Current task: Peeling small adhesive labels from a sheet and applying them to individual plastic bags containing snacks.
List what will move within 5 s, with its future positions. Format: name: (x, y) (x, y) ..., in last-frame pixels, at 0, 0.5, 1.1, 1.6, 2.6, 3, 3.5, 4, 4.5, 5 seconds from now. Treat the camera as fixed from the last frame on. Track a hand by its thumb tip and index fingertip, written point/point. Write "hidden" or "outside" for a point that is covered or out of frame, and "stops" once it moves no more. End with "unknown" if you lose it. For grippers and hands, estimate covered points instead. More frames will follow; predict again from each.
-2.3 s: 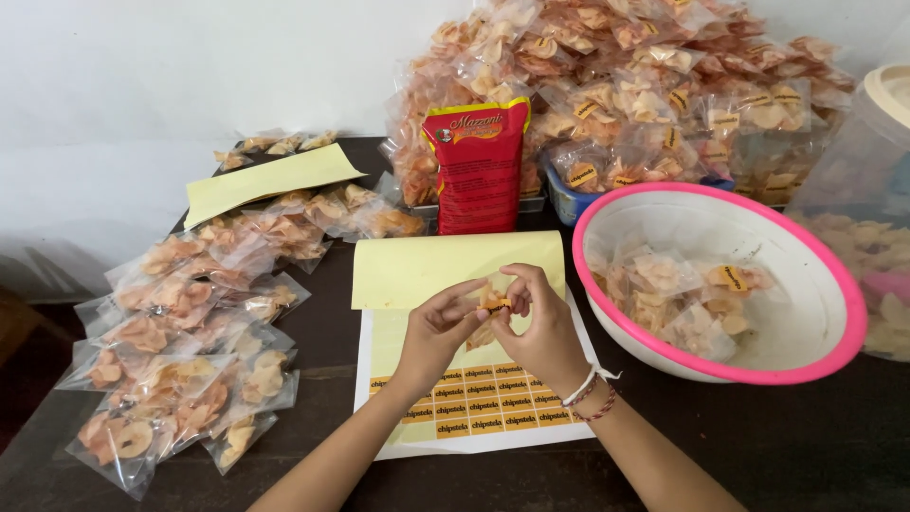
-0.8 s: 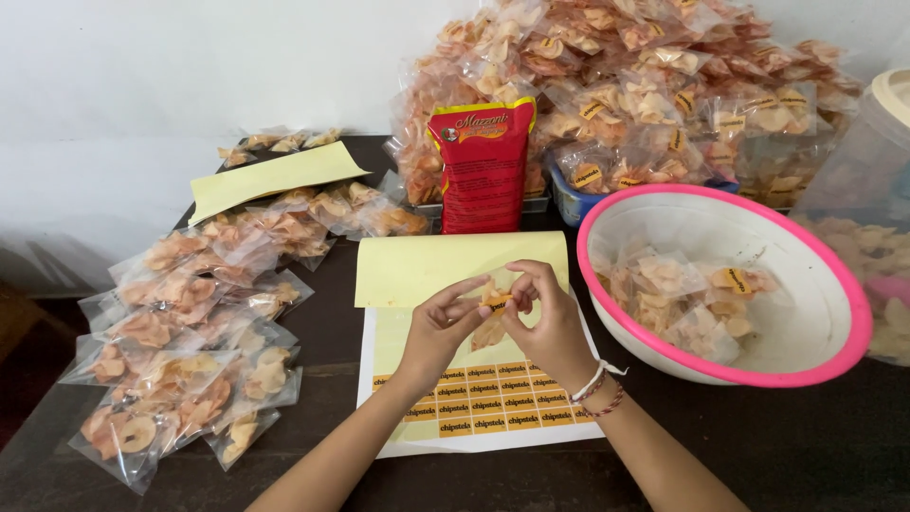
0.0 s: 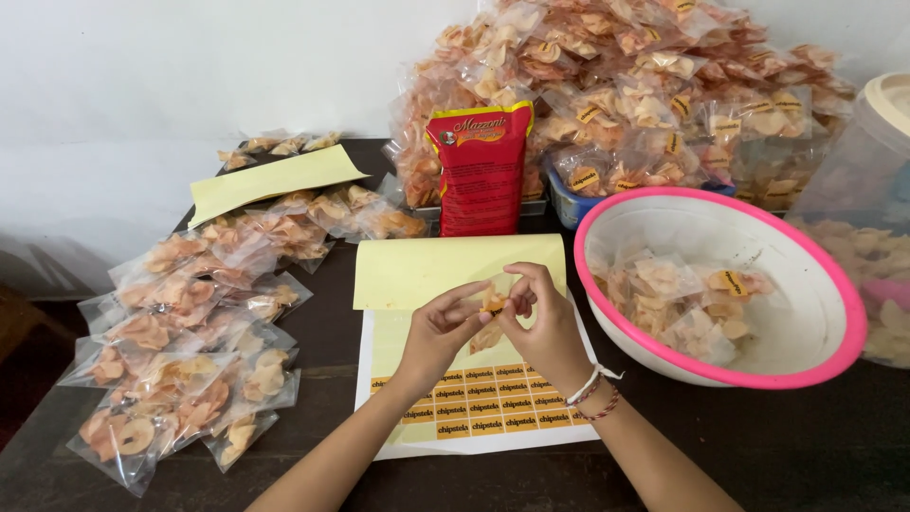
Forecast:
left hand: (495, 317)/(490, 280) (495, 318)/(493, 280) (491, 317)/(487, 280) (479, 313)/(477, 281) (482, 312)/(485, 278) (477, 309)/(484, 277) (471, 307)/(477, 280) (463, 302)/(473, 277) (465, 302)/(477, 277) (484, 315)/(477, 276)
right hand: (510, 304)/(508, 271) (512, 305)/(510, 272) (509, 305)/(509, 271) (505, 311)/(501, 271) (506, 304)/(507, 268) (489, 309)/(510, 266) (496, 296)/(506, 269) stops

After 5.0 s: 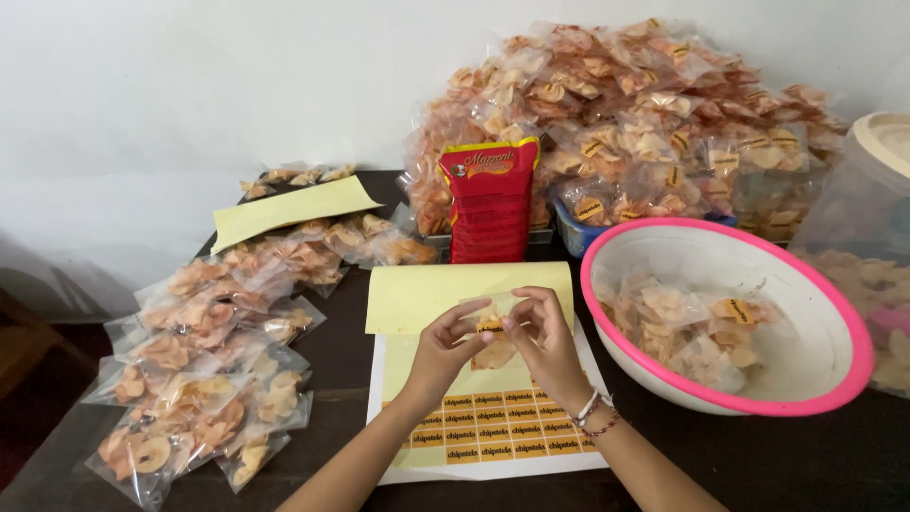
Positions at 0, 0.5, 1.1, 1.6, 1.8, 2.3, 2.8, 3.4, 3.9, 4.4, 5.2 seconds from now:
left hand: (494, 337)/(487, 299) (490, 330)/(490, 302) (476, 325)/(482, 303) (471, 317)/(488, 297) (498, 337)/(491, 296) (496, 339)/(489, 299) (478, 328)/(482, 301) (478, 323)/(489, 298) (473, 319)/(489, 300) (477, 327)/(488, 304) (474, 327)/(483, 306)

